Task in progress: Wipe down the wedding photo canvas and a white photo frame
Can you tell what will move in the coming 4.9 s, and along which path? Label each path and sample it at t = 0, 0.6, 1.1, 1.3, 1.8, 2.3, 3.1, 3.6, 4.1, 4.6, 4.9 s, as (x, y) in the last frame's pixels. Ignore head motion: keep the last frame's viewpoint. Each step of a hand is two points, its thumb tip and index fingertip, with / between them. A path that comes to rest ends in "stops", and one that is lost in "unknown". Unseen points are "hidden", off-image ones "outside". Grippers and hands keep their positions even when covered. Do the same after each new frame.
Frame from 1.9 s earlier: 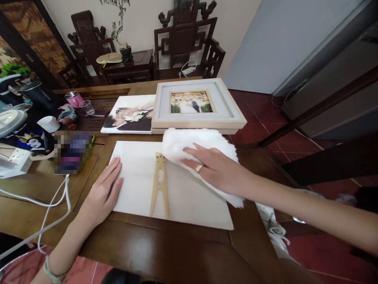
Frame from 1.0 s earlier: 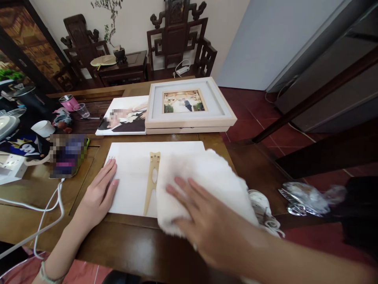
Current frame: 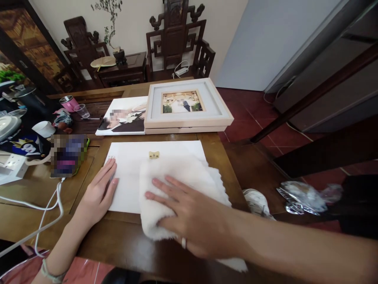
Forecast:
fluffy white cloth: (180, 193) (156, 196) (158, 153) (151, 197) (157, 153) (154, 200) (141, 197) (133, 149) (191, 153) (198, 170) (187, 161)
left hand: (117, 181)/(119, 164) (116, 181)/(119, 163) (116, 180)/(119, 164) (114, 180)/(118, 163) (114, 180)/(119, 163) (113, 181)/(119, 163) (95, 181)/(103, 158) (114, 180)/(117, 166) (116, 181)/(119, 165) stops
right hand: (173, 233)/(155, 222) (145, 238)/(132, 227) (141, 183)/(131, 175) (132, 240)/(127, 227) (142, 178)/(133, 169) (133, 250)/(132, 237) (121, 240)/(119, 235) (112, 155)/(113, 161) (179, 163)/(170, 166) (189, 191)/(175, 194) (174, 191)/(161, 186)

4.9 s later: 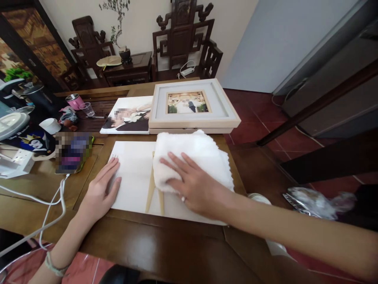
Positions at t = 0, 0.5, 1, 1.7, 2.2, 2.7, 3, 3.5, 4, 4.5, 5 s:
fluffy white cloth: (192, 162) (178, 157) (170, 200) (148, 196) (149, 162) (147, 160) (139, 150) (199, 154) (199, 158) (199, 162) (192, 154)
left hand: (121, 179)/(122, 164) (121, 180)/(123, 164) (121, 180)/(122, 164) (114, 179)/(121, 164) (113, 176)/(118, 163) (105, 177)/(115, 160) (118, 179)/(120, 164) stops
right hand: (177, 192)/(165, 186) (165, 176)/(153, 173) (157, 247)/(140, 236) (131, 242)/(120, 228) (132, 186)/(124, 181) (132, 187)/(125, 183) (118, 146)/(117, 152) (183, 137)/(184, 150) unknown

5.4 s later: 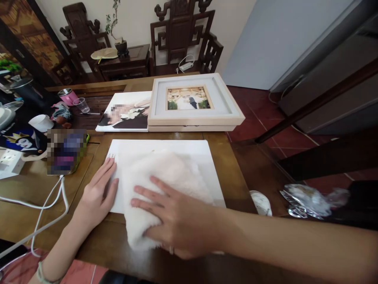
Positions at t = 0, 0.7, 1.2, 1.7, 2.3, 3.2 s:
fluffy white cloth: (165, 189) (161, 193) (163, 166) (152, 155) (173, 182) (194, 166)
large dark wedding canvas with white back: (164, 177) (164, 177) (164, 177) (164, 177) (164, 177) (152, 182)
left hand: (117, 182)/(119, 164) (116, 181)/(118, 164) (116, 181)/(118, 164) (110, 178)/(112, 162) (115, 180)/(117, 165) (65, 182)/(80, 167)
right hand: (157, 237)/(144, 230) (143, 241)/(139, 231) (139, 202)/(133, 194) (129, 177)/(123, 169) (170, 217)/(155, 214) (188, 201)/(175, 196)

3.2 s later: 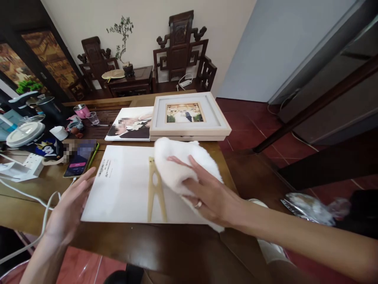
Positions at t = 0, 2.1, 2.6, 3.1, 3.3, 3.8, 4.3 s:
fluffy white cloth: (188, 170) (213, 157) (197, 192) stops
large dark wedding canvas with white back: (152, 181) hidden hidden hidden (101, 188) (105, 155) (114, 149)
small white wedding portrait canvas: (131, 123) (131, 123) (127, 126) (124, 124) (114, 119) (108, 125) (121, 128)
right hand: (180, 194)/(170, 191) (201, 186)/(185, 186) (134, 141)/(134, 135) (125, 137)/(127, 135) (118, 127)/(120, 126) (119, 127)/(116, 127) (123, 143)/(121, 137)

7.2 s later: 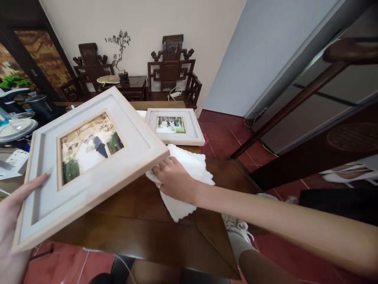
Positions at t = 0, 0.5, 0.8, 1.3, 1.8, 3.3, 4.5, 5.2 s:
fluffy white cloth: (183, 180) (212, 163) (237, 149) (196, 144) (177, 171) (160, 145) (201, 179) (195, 179)
white frame with golden-toned wedding photo: hidden hidden hidden (148, 184) (150, 185) (152, 177) stops

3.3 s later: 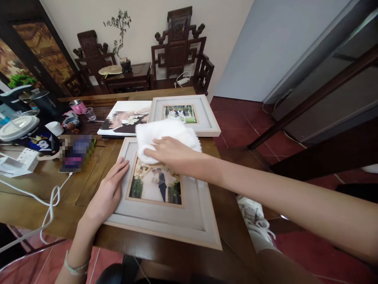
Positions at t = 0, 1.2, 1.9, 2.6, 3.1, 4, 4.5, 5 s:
fluffy white cloth: (167, 138) (217, 174) (208, 174) (152, 152) (181, 184) (205, 191) (164, 179) (164, 119)
left hand: (122, 178)/(131, 165) (123, 177)/(131, 164) (126, 175)/(131, 163) (122, 175)/(122, 156) (121, 175)/(127, 162) (124, 171)/(129, 157) (124, 169)/(129, 156) (126, 173)/(131, 158)
right hand: (166, 156)/(150, 156) (195, 201)/(180, 192) (186, 188)/(173, 179) (138, 170)/(130, 167) (173, 234)/(168, 229) (194, 235)/(186, 233) (158, 219)/(146, 214) (157, 147)/(144, 142)

